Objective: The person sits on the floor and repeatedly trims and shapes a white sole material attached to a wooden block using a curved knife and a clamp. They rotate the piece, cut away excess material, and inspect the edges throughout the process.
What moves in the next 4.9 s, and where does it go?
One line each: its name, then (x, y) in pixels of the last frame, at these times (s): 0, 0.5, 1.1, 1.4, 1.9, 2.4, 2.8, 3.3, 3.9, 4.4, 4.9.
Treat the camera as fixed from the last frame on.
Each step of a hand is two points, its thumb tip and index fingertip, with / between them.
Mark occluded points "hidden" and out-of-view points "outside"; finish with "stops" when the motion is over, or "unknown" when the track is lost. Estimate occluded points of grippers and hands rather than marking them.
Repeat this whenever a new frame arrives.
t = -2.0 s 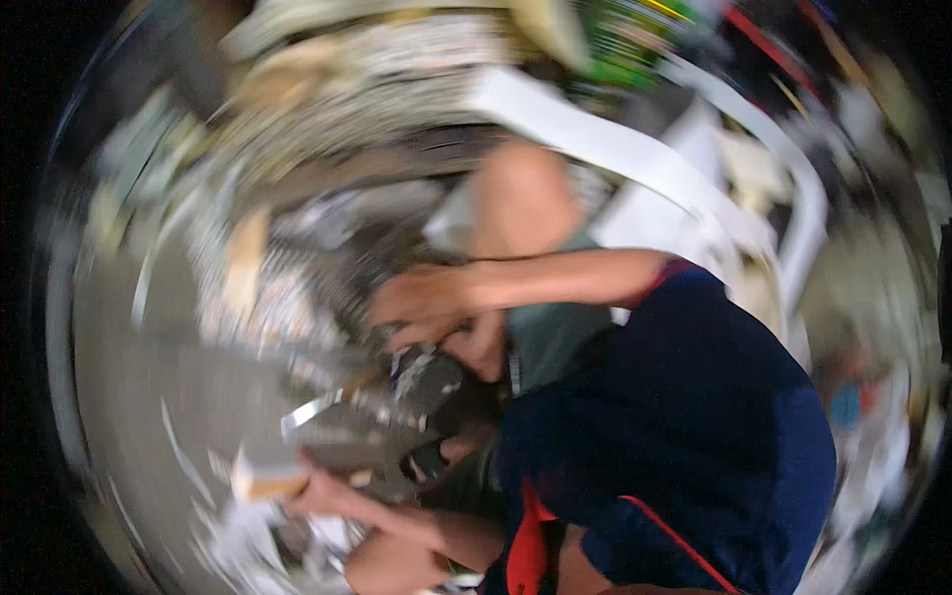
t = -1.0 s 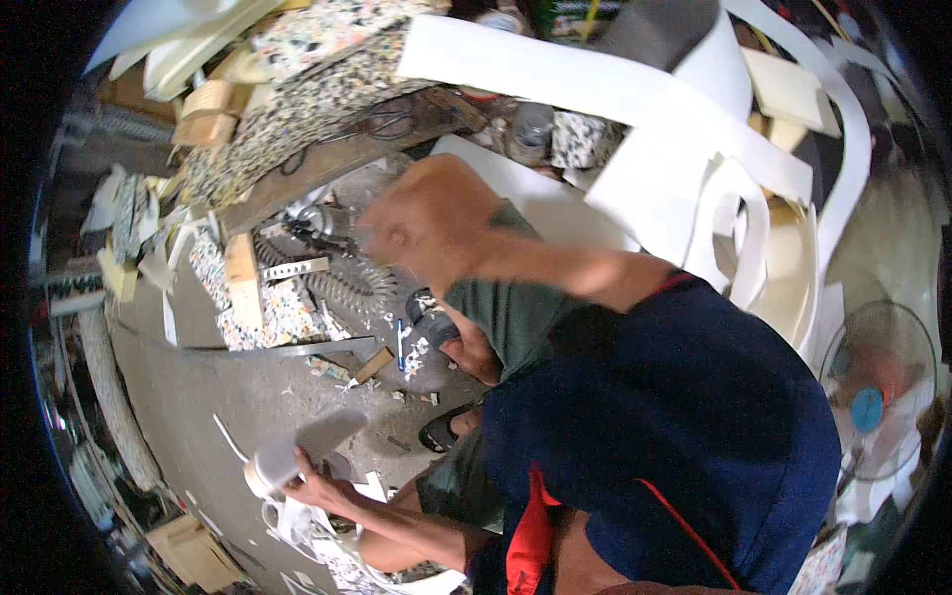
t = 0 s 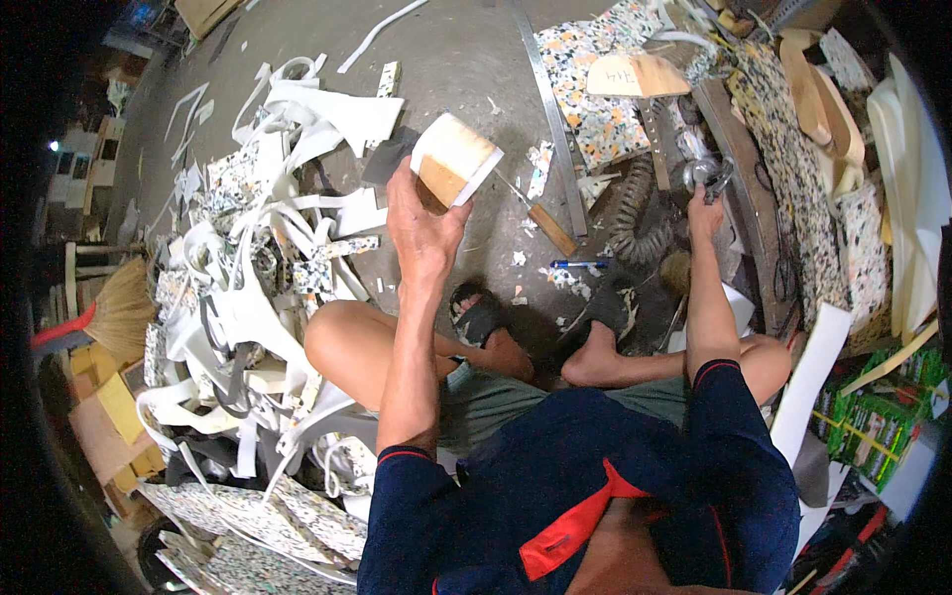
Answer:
wooden block with white foam sides: (451, 161) (430, 172) (410, 188) (408, 190) (406, 186) (415, 174) (412, 179) (417, 193) (393, 190) (401, 201) (404, 201)
metal spray gun with coiled hose: (702, 176) (690, 178) (529, 231) (541, 227) (575, 242) (594, 235) (621, 280) (628, 271) (632, 301) (656, 283) (650, 273)
left hand: (464, 197)/(416, 158) (438, 202)/(410, 150) (418, 209)/(388, 167) (414, 212)/(382, 169) (415, 212)/(378, 170) (414, 210)/(374, 169) (442, 199)/(386, 164) (450, 208)/(382, 168) (431, 209)/(362, 176) (408, 237)/(353, 187) (416, 241)/(373, 187)
right hand: (696, 183)/(717, 189) (720, 199)/(706, 188) (531, 250)/(540, 257) (544, 250)/(557, 255) (588, 255)/(586, 264) (610, 246)/(612, 264) (665, 277)/(636, 300) (689, 252)/(644, 264) (685, 292)/(646, 299) (712, 269)/(670, 287) (702, 270)/(656, 293)

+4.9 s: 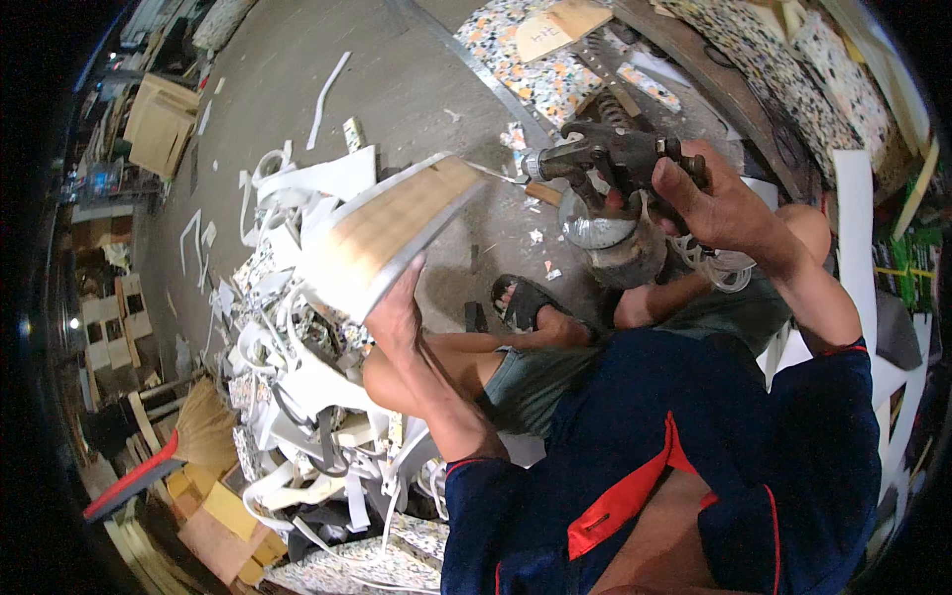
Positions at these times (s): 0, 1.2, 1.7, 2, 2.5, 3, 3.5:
wooden block with white foam sides: (394, 231) (338, 282) (336, 288) (351, 274) (369, 241) (426, 239) (432, 243)
metal spray gun with coiled hose: (610, 193) (517, 171) (523, 152) (552, 166) (583, 193) (698, 103) (677, 89)
left hand: (418, 259)/(365, 231) (353, 324)/(307, 314) (350, 348)/(307, 338) (367, 295)/(316, 290) (387, 269)/(341, 260) (436, 243)/(388, 225) (424, 237)/(389, 219)
right hand: (642, 165)/(632, 209) (491, 111)/(527, 170) (485, 104)/(528, 152) (566, 101)/(585, 153) (622, 139)/(614, 174) (703, 112)/(712, 98) (668, 89)/(688, 96)

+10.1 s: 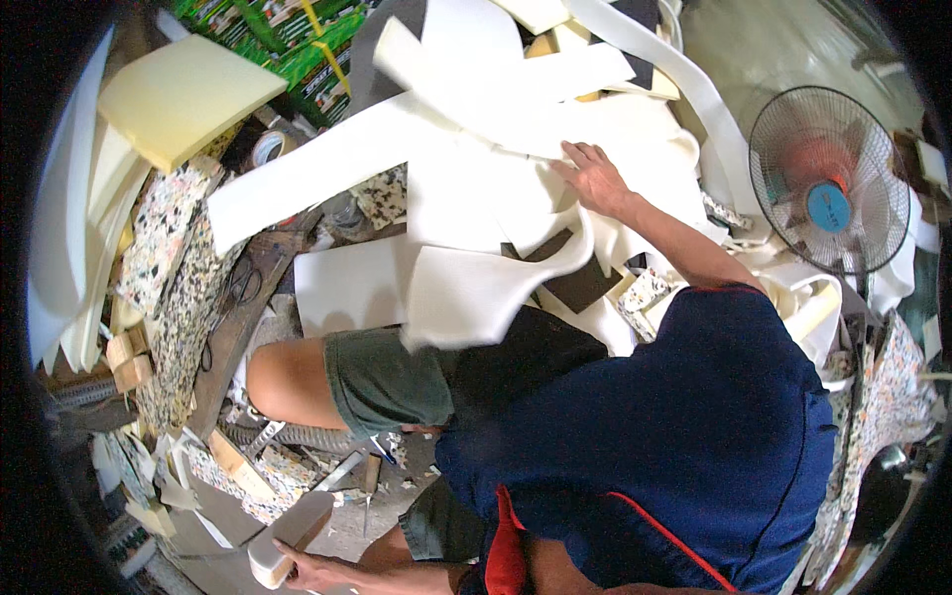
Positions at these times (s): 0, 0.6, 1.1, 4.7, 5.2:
wooden block with white foam sides: (290, 538) (301, 552) (306, 552) hidden hidden
curved white foam offcut: (476, 290) (445, 218) (418, 309) hidden hidden
left hand: (276, 544)/(291, 570) (287, 556)/(305, 583) (291, 554)/(306, 581) unknown
right hand: (568, 177)/(555, 160) (478, 180)/(483, 164) (471, 301)/(476, 290) (583, 160)/(605, 120) (580, 225)/(591, 236)

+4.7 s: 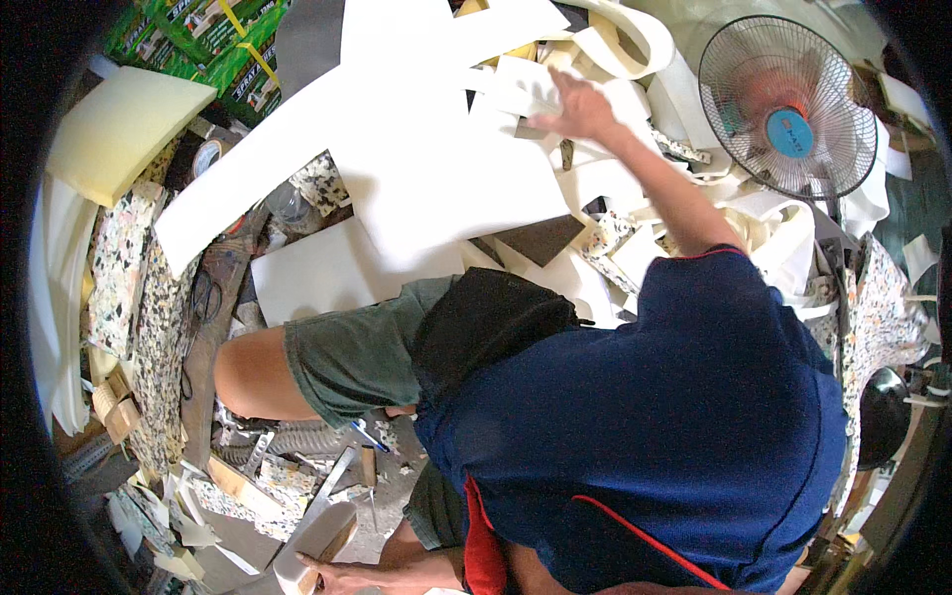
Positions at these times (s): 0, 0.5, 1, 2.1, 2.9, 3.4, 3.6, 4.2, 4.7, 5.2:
wooden block with white foam sides: hidden hidden (304, 550) (316, 550) (316, 552) (293, 557) (297, 553) (306, 570) (348, 583) (330, 585)
wide white foam sheet with curved edge: hidden hidden hidden (271, 335) (254, 362) (218, 506) (240, 490) (213, 504) (271, 532) (267, 518)
right hand: (537, 112)/(556, 71) (541, 178)/(554, 189) (552, 109)/(560, 87) (309, 331)/(243, 351) (186, 383)/(173, 347) (149, 533)/(159, 525) (165, 534)/(169, 527) (167, 526)/(188, 518) (205, 540)/(217, 527) (201, 529)/(216, 520)

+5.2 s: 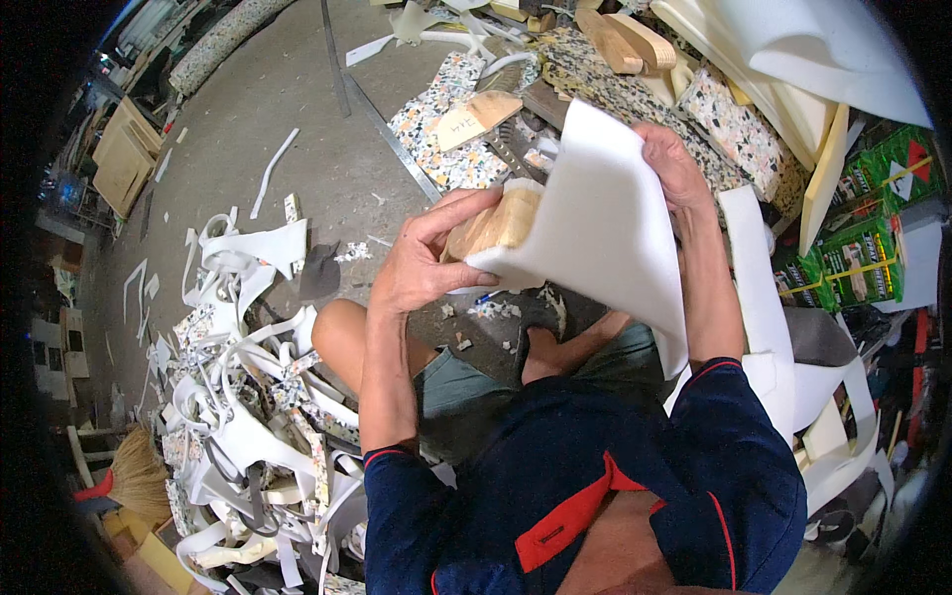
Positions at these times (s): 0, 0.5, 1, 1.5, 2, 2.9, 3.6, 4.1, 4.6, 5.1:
wooden block with white foam sides: (494, 231) (480, 214) (413, 234) (434, 223) (437, 220) (424, 222) (407, 206) (467, 225) (477, 231) (533, 238)
wide white foam sheet with curved edge: (607, 223) (630, 185) (605, 194) (584, 189) (587, 174) (563, 173) (697, 198) (671, 309) (668, 300) (726, 200)
left hand: (492, 288)/(498, 195) (472, 251)/(449, 165) (337, 192)/(361, 185) (362, 212)/(394, 206) (368, 217)/(404, 210) (369, 217)/(403, 211) (382, 199)/(333, 183) (442, 211)/(416, 178) (470, 236)/(431, 185) (526, 272)/(508, 195)
right hand: (644, 145)/(620, 154) (662, 122)/(635, 133) (678, 115)/(657, 120) (662, 106)/(642, 110) (668, 94)/(649, 94) (653, 91)/(638, 95) (770, 165)/(748, 159) (784, 354)/(788, 342) (711, 288)/(730, 294) (755, 152)/(743, 132)

